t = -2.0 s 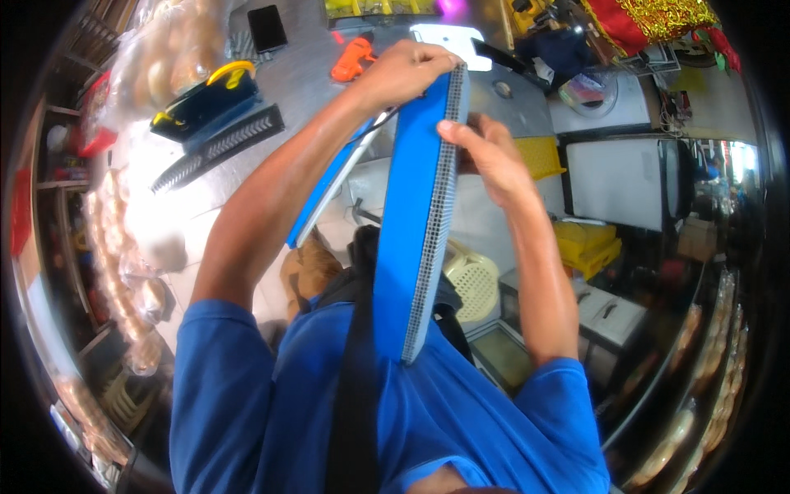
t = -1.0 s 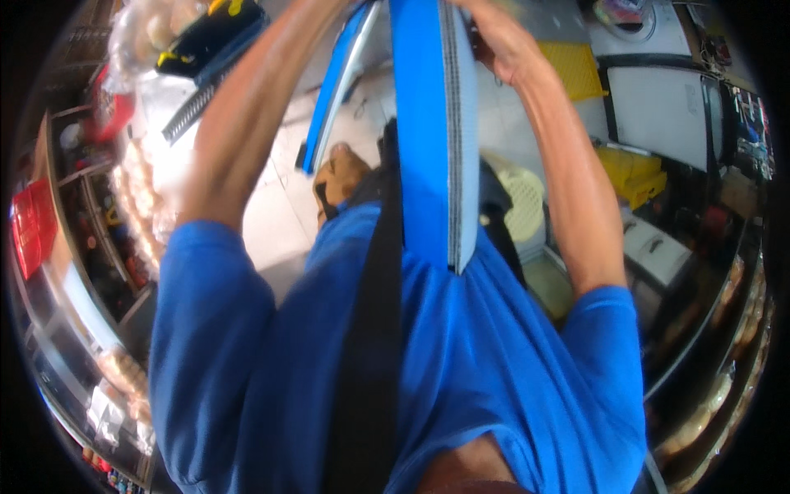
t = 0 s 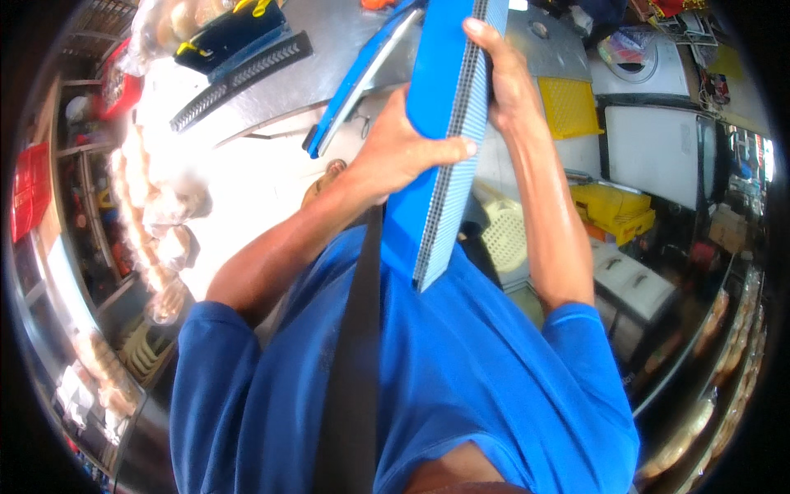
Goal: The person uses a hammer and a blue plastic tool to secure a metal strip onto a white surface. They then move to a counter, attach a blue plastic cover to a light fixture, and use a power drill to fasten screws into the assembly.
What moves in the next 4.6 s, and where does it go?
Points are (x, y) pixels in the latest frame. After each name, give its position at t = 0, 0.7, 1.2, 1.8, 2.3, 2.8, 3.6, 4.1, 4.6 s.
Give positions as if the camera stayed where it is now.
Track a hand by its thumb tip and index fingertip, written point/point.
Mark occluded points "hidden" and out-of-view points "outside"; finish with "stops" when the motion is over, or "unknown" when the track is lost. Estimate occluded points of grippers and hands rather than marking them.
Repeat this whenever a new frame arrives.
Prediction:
blue impulse heat sealer: (432, 105) (435, 82) (416, 65) (423, 55) (429, 56) (420, 62) (424, 35) (472, 97) (513, 16)
grey corrugated plastic cover panel: (469, 117) (477, 102) (495, 88) (505, 79) (484, 77) (470, 106) (453, 98) (424, 93) (463, 23)
left hand: (474, 151)/(456, 103) (473, 119)/(450, 78) (446, 105)/(428, 66) (456, 108)/(426, 64) (472, 115)/(431, 50) (463, 85)/(448, 35) (491, 118)/(462, 58) (464, 127)/(436, 76) outside
right hand: (469, 30)/(457, 32) (475, 58)/(473, 47) (514, 56)/(490, 43) (503, 35)/(507, 17) (457, 15)/(517, 6) (516, 5)/outside (510, 38)/(463, 32) (460, 48)/(455, 33) (480, 26)/outside

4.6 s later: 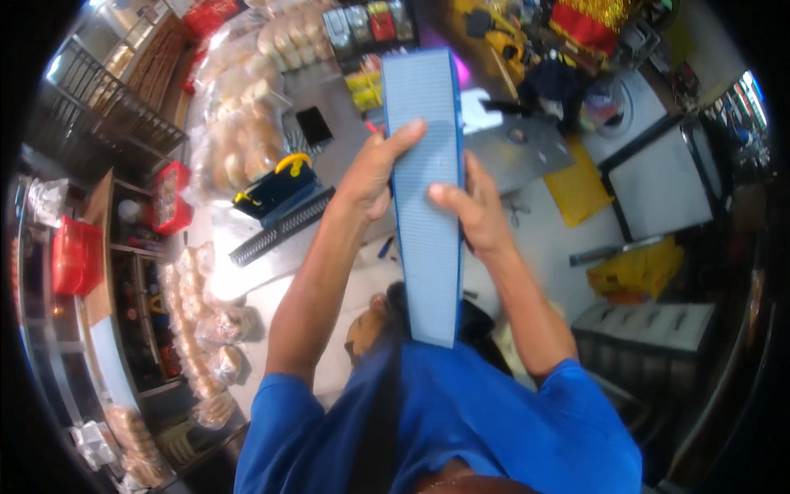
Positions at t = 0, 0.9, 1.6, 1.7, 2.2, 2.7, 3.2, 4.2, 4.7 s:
blue impulse heat sealer: (458, 167) (416, 192) (442, 159) (435, 159) (483, 174) (477, 128) (480, 129) (457, 186) (486, 129)
grey corrugated plastic cover panel: (427, 185) (457, 184) (470, 176) (461, 180) (462, 151) (442, 119) (443, 139) (430, 209) (450, 124)
left hand: (428, 135)/(432, 132) (429, 295)/(397, 226) (432, 280)/(407, 210) (425, 278)/(395, 210) (418, 271)/(391, 210) (454, 210)/(418, 110) (479, 156)/(431, 68) (395, 137)/(386, 106) (497, 213)/(437, 163)
right hand: (433, 188)/(435, 145) (500, 98)/(481, 90) (507, 101)/(488, 91) (497, 101)/(486, 91) (487, 99)/(505, 82) (429, 156)/(491, 103) (424, 188)/(486, 125) (438, 243)/(458, 161) (437, 166)/(496, 103)

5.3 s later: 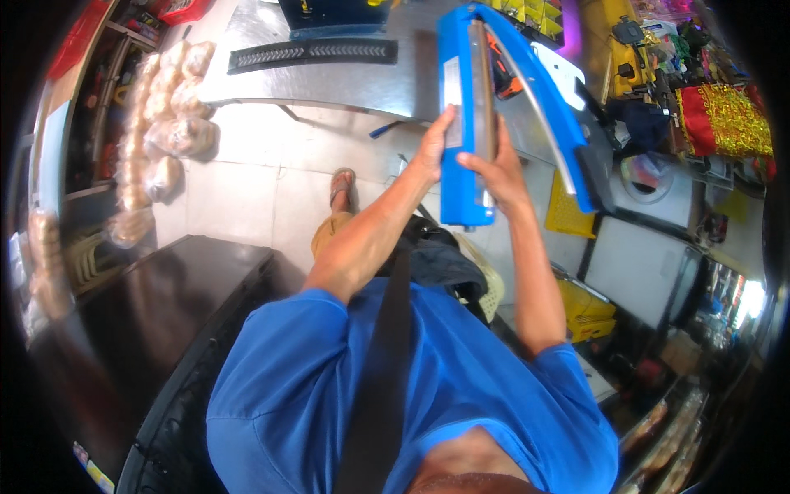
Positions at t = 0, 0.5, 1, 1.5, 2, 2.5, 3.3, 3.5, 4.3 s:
blue impulse heat sealer: (464, 111) (431, 85) (412, 69) (416, 71) (414, 82) (418, 69) (418, 55) (423, 67) (404, 68)
left hand: (449, 104)/(477, 110) (406, 130)/(415, 138) (412, 128)/(408, 130) (393, 112)/(405, 116) (387, 113)/(401, 114) (391, 109)/(404, 111) (428, 130)/(419, 136) (415, 146)/(407, 148) (416, 103)/(370, 81)
right hand: (460, 159)/(494, 114) (412, 114)/(455, 88) (403, 79)/(452, 62) (495, 24)/(489, 12) (433, 69)/(431, 58) (419, 71)/(418, 60) (438, 112)/(438, 124) (415, 136)/(427, 136) (373, 130)/(367, 133)

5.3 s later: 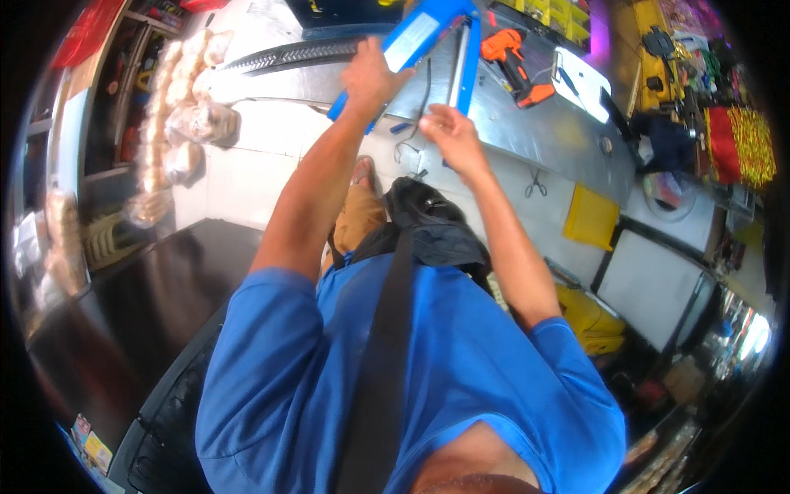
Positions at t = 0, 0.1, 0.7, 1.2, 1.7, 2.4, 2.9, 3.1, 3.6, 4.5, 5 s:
blue impulse heat sealer: (401, 49) (402, 49) (405, 51) (401, 54) (401, 56) (422, 55) (407, 62) stops
grey corrugated plastic cover panel: hidden hidden (398, 37) (390, 46) (392, 46) (412, 43) hidden hidden hidden hidden (394, 57)
orange cordless drill: (510, 59) (510, 59) (510, 59) (510, 59) (510, 59) (514, 66) (517, 71) (514, 71) (627, 143) (576, 114) (531, 83)
small metal screw: hidden hidden hidden hidden hidden hidden hidden hidden hidden (500, 77) (435, 48)
left hand: (414, 74)/(376, 49) (413, 75)/(378, 49) (415, 84)/(393, 54) (407, 94)/(382, 65) (413, 89)/(390, 61) (420, 84)/(402, 51) (469, 72)/(468, 64) (491, 72)/(492, 65) (509, 61)/(508, 58) (490, 68)/(493, 70) (420, 45)/(430, 44)
right hand: (420, 126)/(427, 112) (426, 100)/(435, 86) (446, 60)/(411, 29) (437, 62)/(403, 30) (444, 65)/(408, 35) (459, 68)/(437, 19) (522, 109)/(536, 85) (521, 103)/(532, 77) (603, 148)/(606, 138) (564, 133)/(582, 113) (515, 103)/(517, 90)

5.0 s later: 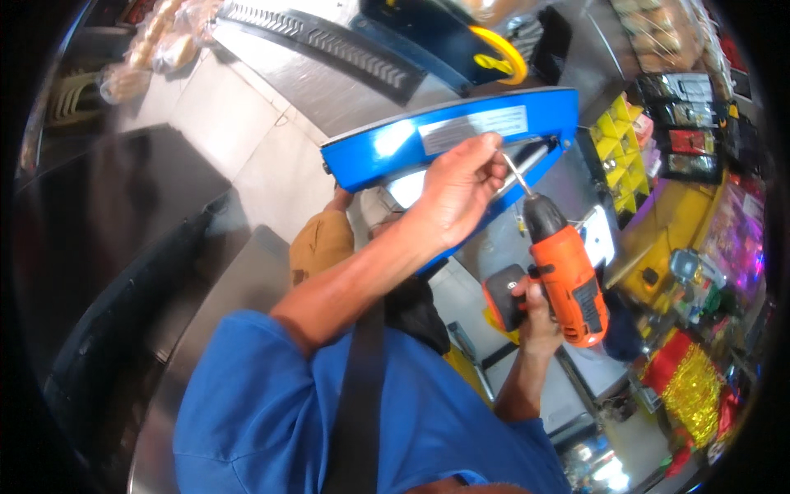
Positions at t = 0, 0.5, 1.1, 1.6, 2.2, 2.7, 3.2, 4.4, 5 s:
orange cordless drill: (563, 278) (555, 267) (562, 264) (556, 231) (576, 194) (575, 179) (581, 170) (587, 149) (589, 139)
small metal screw: (501, 151) (467, 141) (489, 143) (485, 123) (488, 112) stops
left hand: (488, 138)/(499, 142) (461, 132)/(473, 132) (482, 135)/(493, 135) (486, 125)/(496, 126) (486, 113)/(497, 114) (500, 127)/(510, 127) (469, 160)/(468, 107) (462, 162)/(461, 115) (470, 154)/(472, 110)
right hand: (532, 284)/(544, 260) (518, 273)/(529, 247) (522, 272)/(540, 244) (531, 236)/(543, 220) (545, 211)/(564, 177) (548, 205)/(564, 166) (553, 200)/(566, 157) (565, 185)/(566, 144) (569, 179)/(569, 143)

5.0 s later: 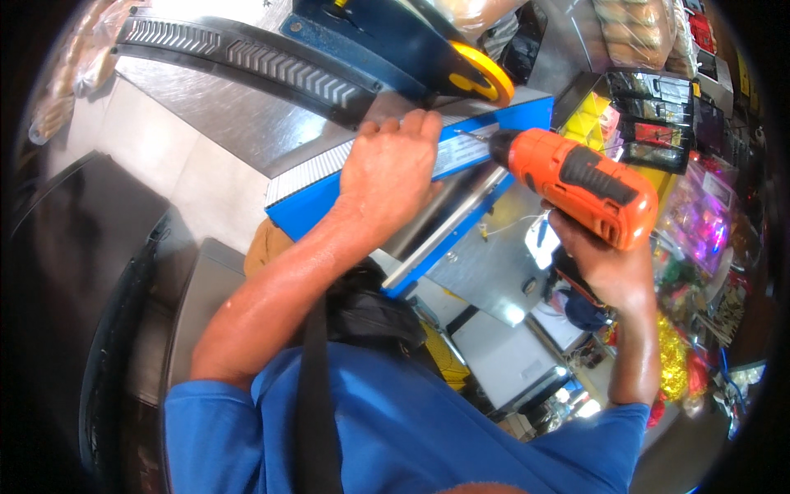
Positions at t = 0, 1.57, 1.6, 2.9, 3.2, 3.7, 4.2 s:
orange cordless drill: (578, 183) (568, 191) (559, 190) (535, 300) (532, 302) (541, 297) (553, 287)
small metal screw: (458, 131) (458, 131) (459, 132) hidden hidden (488, 224) (478, 189)
left hand: (431, 173)/(433, 123) (423, 182)/(416, 131) (423, 182)/(417, 131) (438, 193)/(446, 180) (438, 194)/(436, 187) (471, 225)/(478, 228) (466, 175)/(476, 174)
right hand: (552, 224)/(554, 182) (539, 218)/(540, 179) (536, 216)/(538, 177) (518, 308)/(531, 286) (515, 310)/(540, 280) (516, 310)/(531, 274) (525, 300)/(528, 268)

